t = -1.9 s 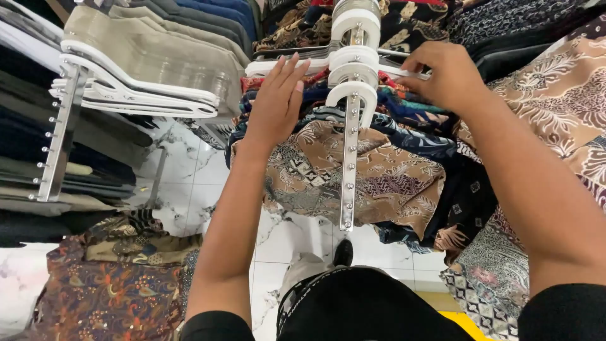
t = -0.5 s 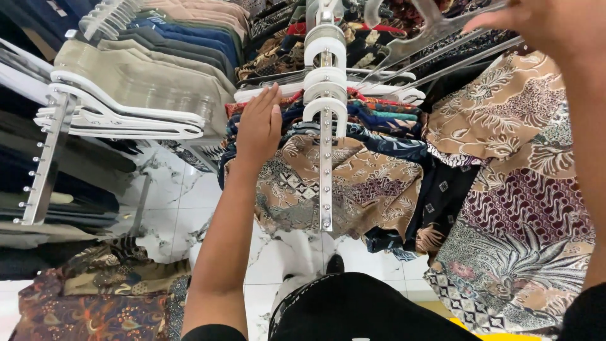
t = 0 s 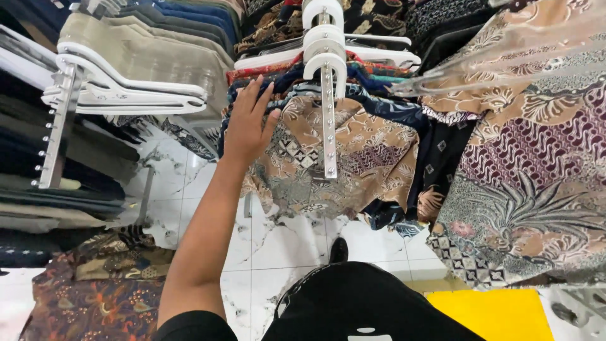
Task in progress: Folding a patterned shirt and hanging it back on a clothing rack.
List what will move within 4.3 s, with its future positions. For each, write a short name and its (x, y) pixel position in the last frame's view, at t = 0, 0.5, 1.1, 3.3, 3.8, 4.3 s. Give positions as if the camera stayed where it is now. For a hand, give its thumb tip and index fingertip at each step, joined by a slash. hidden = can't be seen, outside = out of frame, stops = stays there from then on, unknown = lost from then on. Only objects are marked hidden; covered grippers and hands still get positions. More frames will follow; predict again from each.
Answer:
clear plastic hanger: (422, 91) (413, 177) (335, 201) (330, 206) stops
tan patterned batik shirt: (526, 156) (526, 156) (526, 156) (529, 163) (547, 253) outside
left hand: (277, 110)/(273, 85) (289, 196)/(296, 174) (264, 218)/(267, 203) outside outside outside

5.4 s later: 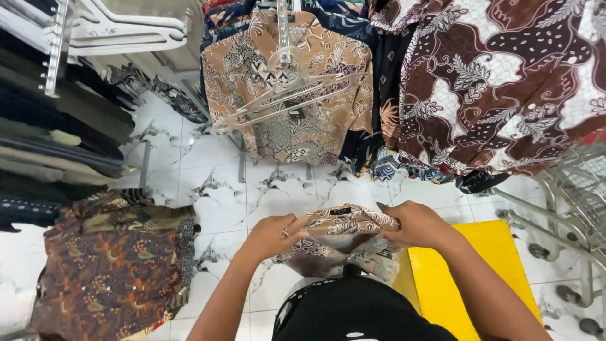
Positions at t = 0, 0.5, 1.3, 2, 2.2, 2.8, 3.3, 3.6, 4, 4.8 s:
tan patterned batik shirt: (341, 239) (316, 197) (302, 193) (306, 201) (312, 226) (313, 208) (308, 215) (306, 226) (303, 207) (295, 201)
left hand: (305, 234)/(293, 232) (275, 188)/(267, 176) (256, 203)/(262, 190) (272, 222)/(272, 213) (279, 274)/(276, 266) (271, 237)/(270, 228) (272, 199)/(272, 183) (271, 270)/(268, 271) (258, 192)/(260, 176) (266, 235)/(258, 243)
right hand: (385, 233)/(387, 224) (365, 171)/(359, 160) (354, 199)/(351, 191) (358, 199)/(345, 183) (357, 248)/(356, 243) (366, 224)/(362, 222) (368, 186)/(355, 171) (357, 258)/(361, 262) (362, 181)/(350, 162) (346, 211)/(348, 212)

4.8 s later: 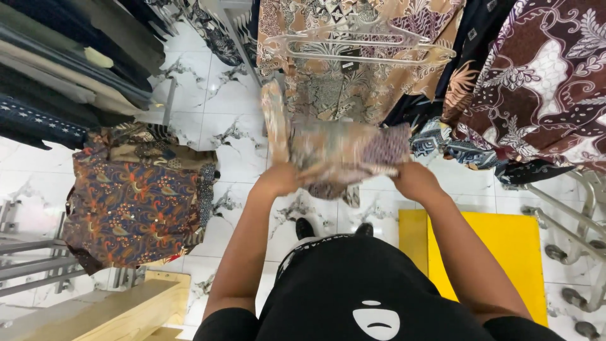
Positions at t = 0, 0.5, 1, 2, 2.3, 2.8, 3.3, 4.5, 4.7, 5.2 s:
clear plastic hanger: (358, 44) (358, 44) (358, 44) (357, 45) (361, 47) (385, 67) (414, 145) (382, 175) (379, 178) (387, 193)
tan patterned batik shirt: (339, 156) (346, 188) (344, 193) (326, 181) (317, 188) (311, 182) (319, 158) (335, 193) (331, 196) (339, 201)
left hand: (305, 185)/(295, 192) (325, 191)/(317, 177) (329, 193)/(324, 179) (328, 160)/(315, 169) (322, 164)/(310, 178) (304, 139)/(290, 160) (310, 117)/(317, 132) (359, 162)/(360, 162) (364, 167)/(364, 168) (371, 179)/(363, 178)
right hand: (391, 175)/(391, 176) (383, 177)/(387, 186) (382, 177)/(378, 165) (387, 45)/(394, 14) (381, 29)/(385, 39) (423, 61)/(419, 65) (424, 150)/(425, 150) (399, 174)/(399, 177) (392, 176)/(391, 178) (381, 195)/(381, 198)

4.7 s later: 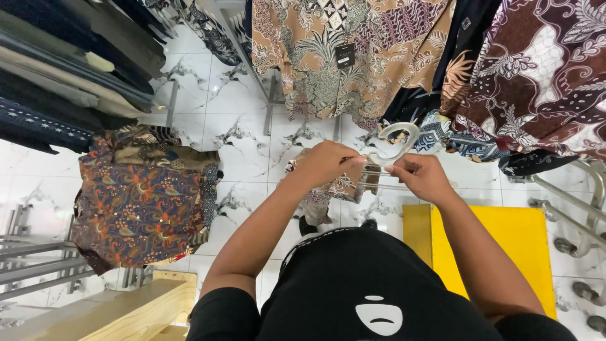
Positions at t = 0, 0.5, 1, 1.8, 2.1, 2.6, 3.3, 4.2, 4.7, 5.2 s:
clear plastic hanger: (377, 170) (385, 184) (391, 187) (396, 174) (378, 170) (363, 155) (345, 132) (331, 111) (360, 103) (361, 86)
tan patterned batik shirt: (329, 189) (337, 195) (354, 183) (348, 162) (350, 168) (335, 163) (324, 131) (342, 141) (356, 147) (365, 116)
left hand: (362, 160)/(361, 161) (368, 171)/(361, 171) (329, 168)/(320, 159) (274, 143)/(271, 124) (342, 153)/(355, 137) (339, 124)/(342, 121) (316, 92)/(319, 91) (299, 60)/(299, 64) (315, 89)/(315, 86) (318, 96)/(317, 83)
right hand: (390, 168)/(390, 170) (379, 187)/(379, 190) (392, 183)/(387, 186) (399, 173)/(395, 177) (376, 173)/(376, 178) (357, 163)/(359, 168) (372, 130)/(384, 118) (395, 178)/(396, 185) (414, 158)/(420, 161) (372, 142)/(386, 139)

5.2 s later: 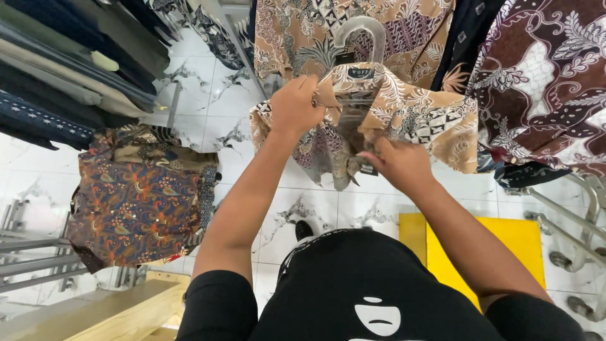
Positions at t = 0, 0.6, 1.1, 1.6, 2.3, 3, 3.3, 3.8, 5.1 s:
clear plastic hanger: (358, 95) (361, 56) stops
tan patterned batik shirt: (360, 123) (351, 96) (353, 97) (348, 98) (342, 91) (350, 88) (354, 95) (353, 103) (350, 104)
left hand: (315, 102)/(315, 89) (314, 64)/(319, 40) (302, 70)/(285, 62) (250, 100)/(229, 108) (217, 141)/(215, 138) (314, 162)/(307, 151) (341, 151)/(336, 133) (337, 161)/(340, 153) (353, 168)/(352, 160)
right hand: (367, 148)/(380, 146) (384, 48)/(404, 53) (400, 70)/(429, 69) (447, 97)/(466, 109) (336, 123)/(340, 117) (349, 150)/(361, 146) (352, 174)/(360, 175) (363, 174)/(369, 174) (355, 171)/(355, 173)

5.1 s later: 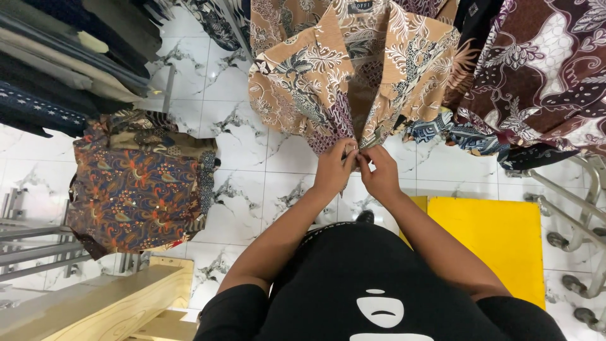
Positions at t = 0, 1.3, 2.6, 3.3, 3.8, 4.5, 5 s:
tan patterned batik shirt: (354, 83) (354, 83) (353, 85) (363, 80) (366, 76) (360, 76) (360, 76)
left hand: (356, 151)/(355, 143) (364, 151)/(370, 137) (343, 137)/(346, 136) (343, 102)/(345, 96) (358, 119)/(360, 111) (360, 125)/(366, 118) (354, 127)/(371, 117)
right hand: (359, 155)/(358, 156) (375, 147)/(376, 144) (371, 125)/(375, 133) (376, 140)/(380, 139) (369, 131)/(375, 129) (363, 128)/(368, 130) (367, 126)/(365, 131)

